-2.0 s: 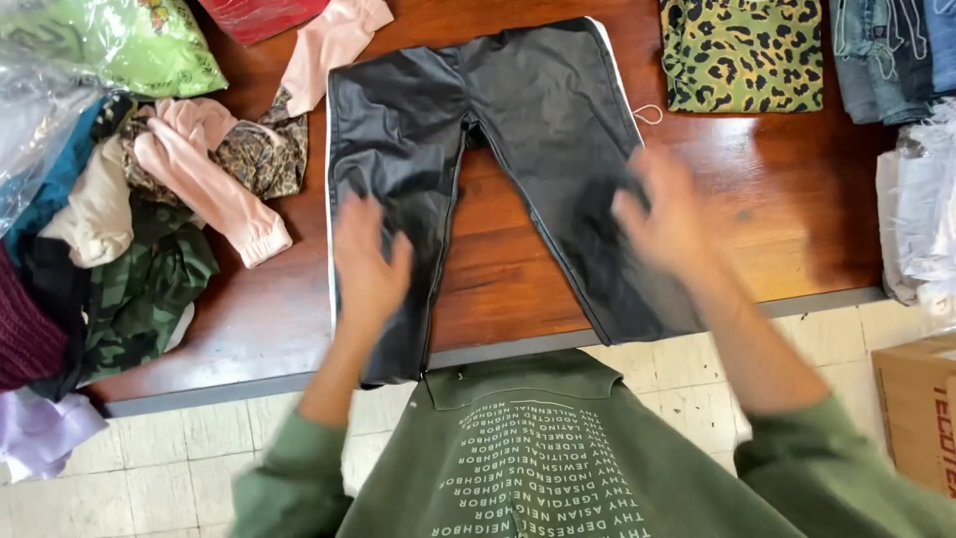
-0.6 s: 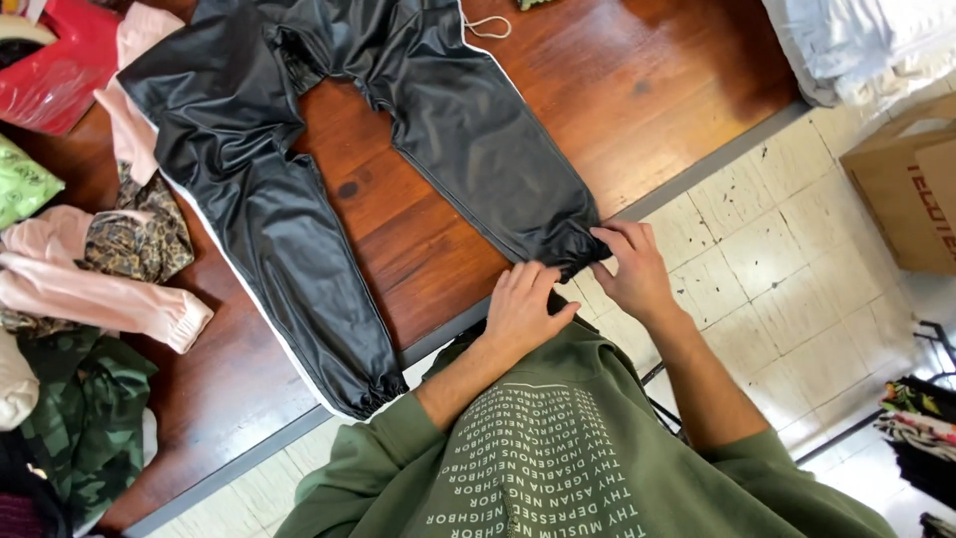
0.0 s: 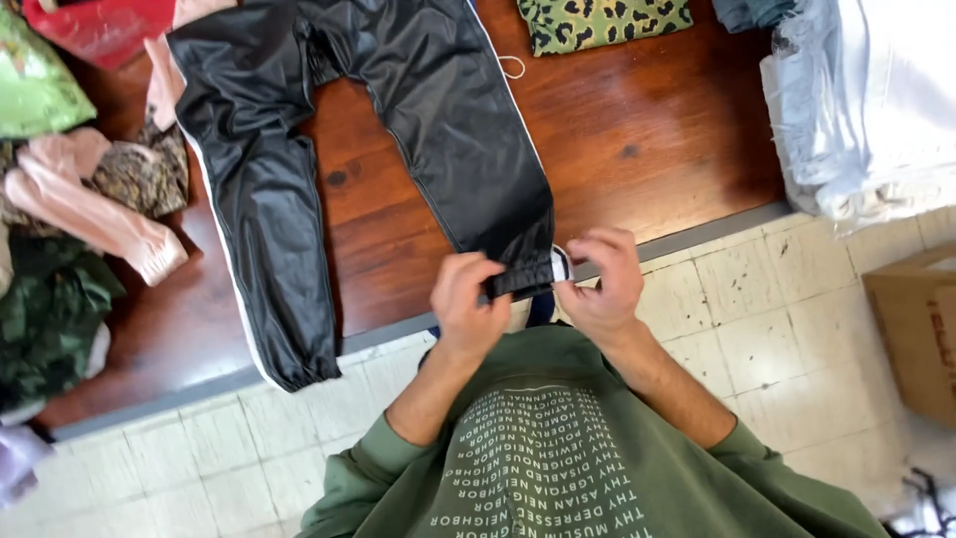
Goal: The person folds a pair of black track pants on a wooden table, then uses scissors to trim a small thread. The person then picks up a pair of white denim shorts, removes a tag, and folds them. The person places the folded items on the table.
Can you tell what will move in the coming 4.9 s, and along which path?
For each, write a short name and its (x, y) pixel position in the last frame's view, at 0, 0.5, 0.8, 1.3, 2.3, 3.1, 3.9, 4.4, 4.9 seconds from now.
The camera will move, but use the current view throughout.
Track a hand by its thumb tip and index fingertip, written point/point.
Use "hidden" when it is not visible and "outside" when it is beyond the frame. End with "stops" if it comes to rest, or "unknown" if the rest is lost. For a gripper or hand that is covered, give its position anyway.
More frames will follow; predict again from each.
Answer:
black track pants with white stripes: (411, 97) (433, 137) (429, 122) (434, 93) (418, 97) (404, 134) (407, 131) (409, 147) (402, 170)
left hand: (496, 270)/(501, 263) (430, 330)/(452, 345) (430, 312)/(443, 338) (484, 277)/(513, 303) (529, 272)/(549, 277) (491, 266)/(536, 246) (465, 258)/(463, 298) (539, 302)/(488, 321) (549, 313)/(500, 341)
right hand: (561, 251)/(573, 245) (610, 236)/(663, 263) (606, 218)/(659, 257) (572, 233)/(589, 257) (562, 248)/(577, 261) (542, 245)/(539, 250) (630, 178)/(616, 226) (589, 248)/(631, 249) (595, 266)/(641, 251)

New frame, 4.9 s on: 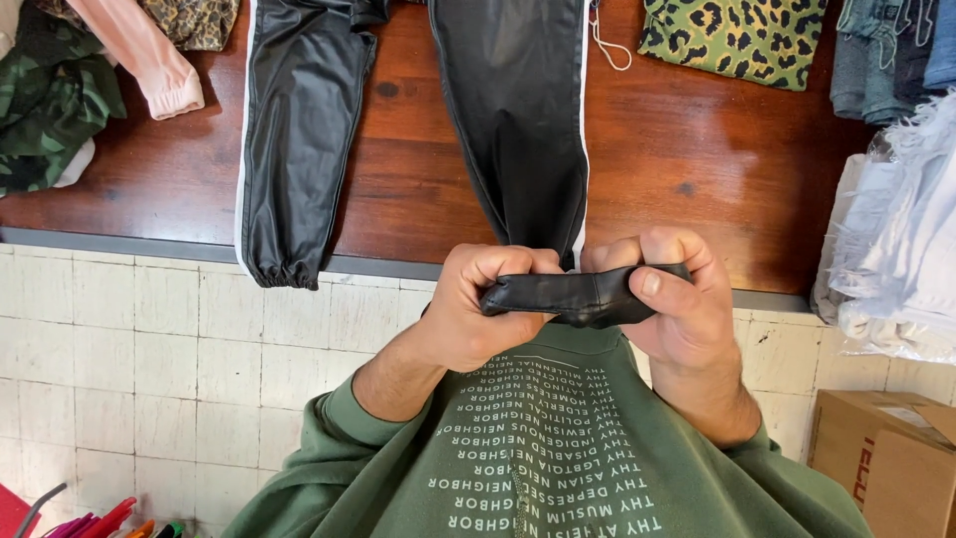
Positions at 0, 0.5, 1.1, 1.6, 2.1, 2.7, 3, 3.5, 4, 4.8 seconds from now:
black track pants with white stripes: (493, 97) (486, 99) (488, 102) (499, 98) (496, 98) (492, 83) (479, 48) outside outside outside
blue thread snips with string loop: outside outside outside outside outside outside outside outside (616, 9) (436, 100)
left hand: (560, 313)/(500, 321) (548, 327)/(500, 334) (541, 292)/(572, 316) (578, 329)/(579, 306) (547, 286)/(554, 296) (536, 275)/(540, 285) (483, 239)/(487, 255) (408, 191)/(411, 197) (382, 136)/(386, 145) (398, 128)/(403, 135)
right hand: (629, 286)/(677, 289) (634, 304)/(677, 303) (613, 296)/(661, 299) (610, 305)/(670, 300) (613, 299)/(668, 291) (598, 264)/(595, 265) (603, 65)/(598, 57) (609, 42)/(618, 26) (617, 30)/(630, 11) (457, 145)/(474, 116)

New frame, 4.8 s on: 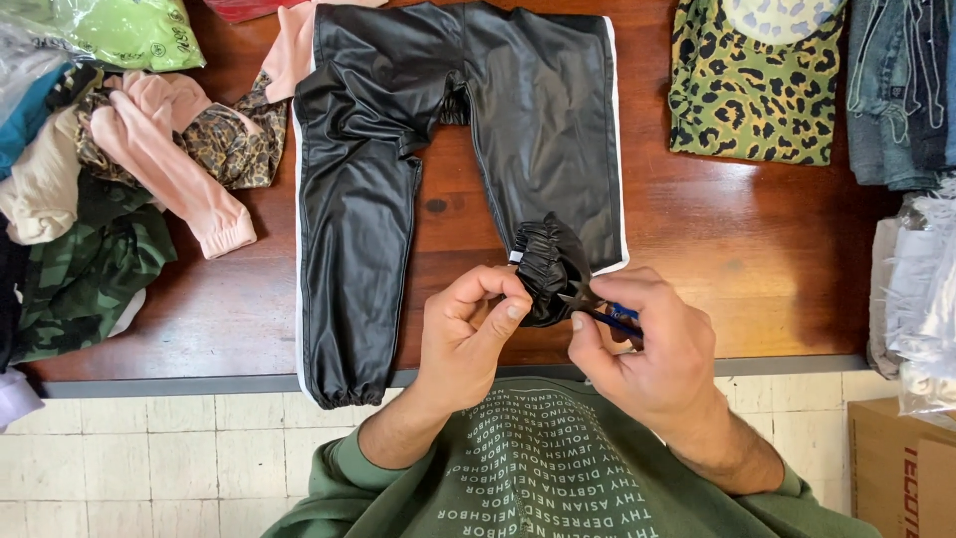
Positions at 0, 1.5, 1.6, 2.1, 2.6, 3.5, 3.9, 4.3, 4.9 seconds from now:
black track pants with white stripes: (508, 149) (505, 177) (511, 167) (508, 127) (407, 246) (354, 263) (381, 191) (413, 160) (440, 165)
blue thread snips with string loop: (605, 311) (887, 364) (850, 385) (679, 482) (571, 526) (539, 440) (445, 421) (622, 260) (746, 272)
left hand: (520, 296)/(523, 300) (440, 407)/(416, 415) (400, 414)/(366, 439) (363, 398)/(359, 385) (428, 421)/(408, 403) (306, 430)/(300, 458) (410, 465)/(429, 424) (323, 318)/(331, 316) (364, 169)/(332, 140)
right hand: (579, 306)/(597, 282) (842, 355)/(873, 342) outside (631, 455)/(632, 453) (533, 516)/(529, 507) (514, 377)/(533, 439) (437, 435)/(438, 435) (591, 252)/(604, 241) (720, 271)/(724, 260)

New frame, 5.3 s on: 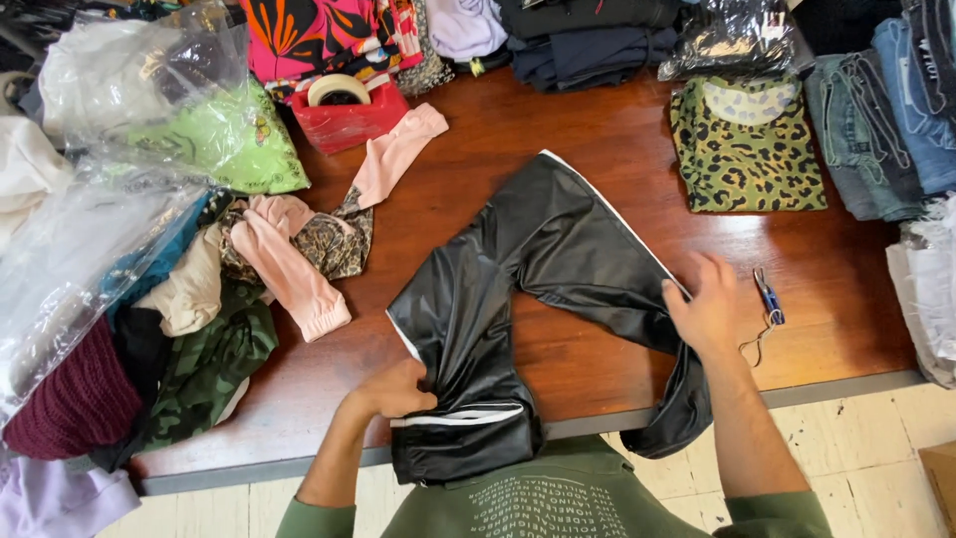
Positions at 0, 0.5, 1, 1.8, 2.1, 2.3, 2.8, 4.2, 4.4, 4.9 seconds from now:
black track pants with white stripes: (493, 284) (487, 309) (548, 330) (640, 518) outside outside outside outside outside outside
left hand: (434, 397)/(427, 400) (385, 264)/(370, 275) (441, 405)/(423, 354) outside/(569, 509) outside outside outside outside outside outside
right hand: (666, 282)/(692, 252) (653, 325)/(633, 327) (697, 306)/(673, 268) outside outside outside outside outside outside outside

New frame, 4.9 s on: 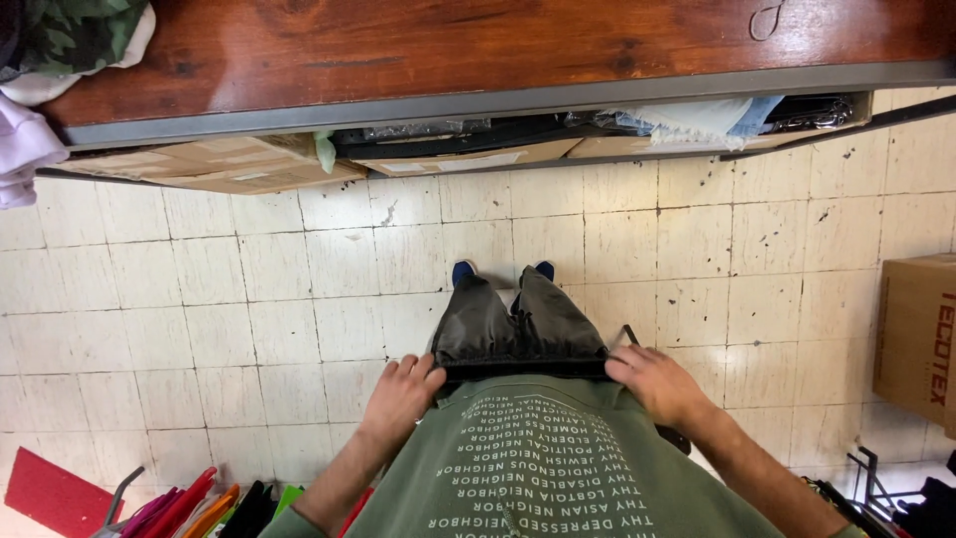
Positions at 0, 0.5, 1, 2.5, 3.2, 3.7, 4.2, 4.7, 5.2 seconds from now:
black track pants with white stripes: (517, 338) (556, 269) (580, 241) outside outside outside outside outside outside
left hand: (413, 394)/(435, 377) (388, 279)/(331, 282) (370, 252)/(309, 260) outside outside outside outside outside outside
right hand: (623, 386)/(606, 379) (714, 286)/(773, 272) (784, 251)/(851, 240) outside outside outside outside outside outside

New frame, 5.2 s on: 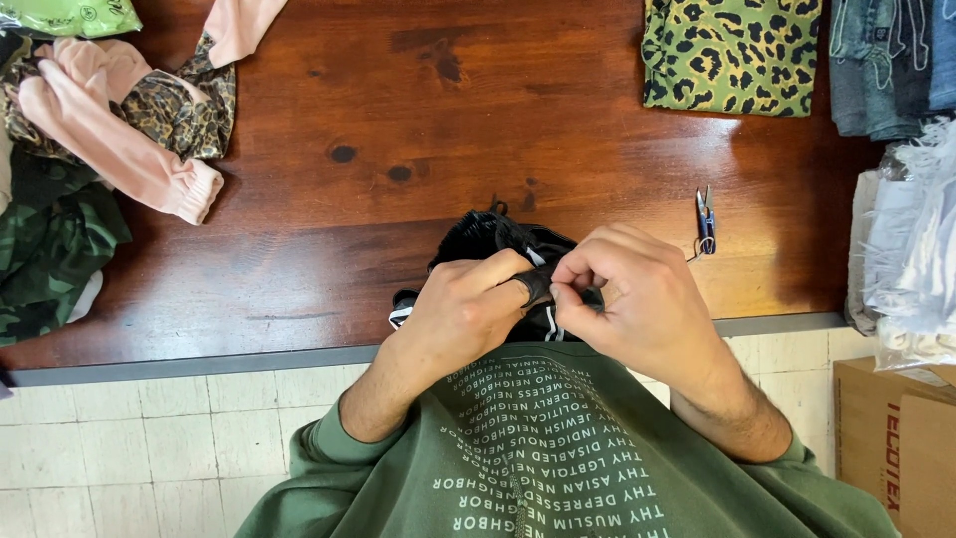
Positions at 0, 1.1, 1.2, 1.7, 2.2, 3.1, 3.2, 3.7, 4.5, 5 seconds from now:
black track pants with white stripes: (523, 269) (538, 293) (543, 293) (541, 301) (527, 289) (522, 284) (517, 281) (532, 304) (522, 309) (522, 312)
blue thread snips with string loop: (705, 221) (695, 223) (696, 231) (636, 310) (600, 318) (595, 306) (594, 307) (648, 281) (605, 309) (606, 316)
left hand: (529, 276)/(517, 298) (540, 301)/(536, 313) (538, 308)/(536, 320) (550, 326)/(532, 344) (550, 336)/(533, 351) (544, 312)/(517, 325) (544, 307)/(514, 322) (533, 322)/(532, 323) (541, 321)/(532, 336) (543, 327)/(534, 340)
right hand: (556, 279)/(566, 285) (694, 246)/(704, 221) (696, 250)/(707, 235) (632, 326)/(617, 292) (584, 323)/(586, 309) (539, 323)/(546, 280) (541, 301)/(540, 283) (593, 287)/(592, 279) (585, 313)/(586, 298) (586, 320)/(586, 303)

